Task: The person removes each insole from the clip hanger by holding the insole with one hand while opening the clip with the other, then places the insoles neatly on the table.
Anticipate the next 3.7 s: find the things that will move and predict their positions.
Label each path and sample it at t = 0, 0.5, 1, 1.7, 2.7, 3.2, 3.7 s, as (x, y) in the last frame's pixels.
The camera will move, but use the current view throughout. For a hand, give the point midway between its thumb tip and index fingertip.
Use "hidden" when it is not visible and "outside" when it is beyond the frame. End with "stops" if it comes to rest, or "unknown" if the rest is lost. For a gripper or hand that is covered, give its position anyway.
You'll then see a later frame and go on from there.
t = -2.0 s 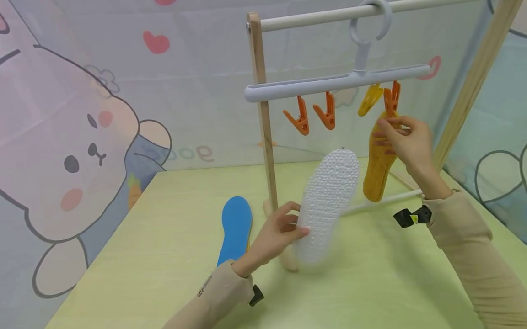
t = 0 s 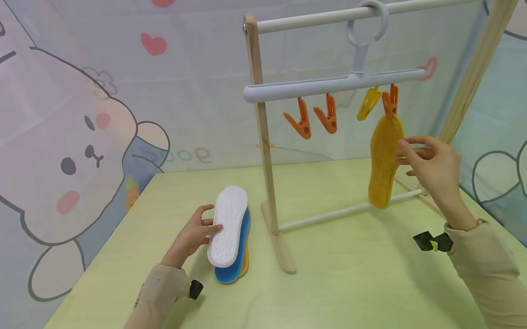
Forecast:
white insole: (227, 227) (230, 234) stops
left hand: (220, 212) (224, 219) (224, 222) (221, 215) (270, 227) (300, 221) (320, 204)
right hand: (389, 145) (390, 147) (394, 144) (398, 144) (404, 128) (395, 119) (383, 108)

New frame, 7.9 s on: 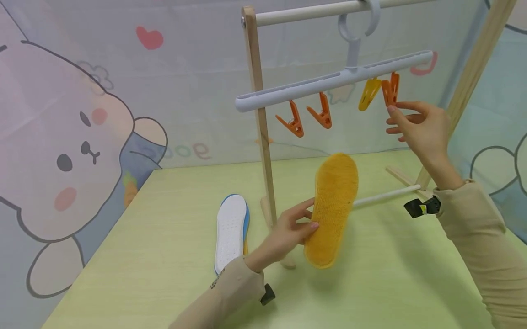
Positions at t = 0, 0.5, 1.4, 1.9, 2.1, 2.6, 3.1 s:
yellow fuzzy insole: (332, 210) (296, 209) (213, 210) (227, 217) (229, 222) (229, 230) (227, 235)
left hand: (315, 208) (278, 212) (204, 210) (217, 211) (220, 215) (221, 221) (220, 232)
right hand: (382, 109) (384, 116) (393, 137) (394, 155) (397, 159) (401, 161) (397, 169)

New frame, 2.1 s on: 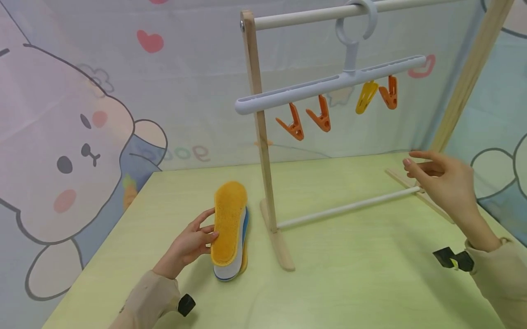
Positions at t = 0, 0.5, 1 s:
yellow fuzzy insole: (228, 224) (229, 232) (226, 237)
left hand: (220, 217) (221, 223) (219, 233)

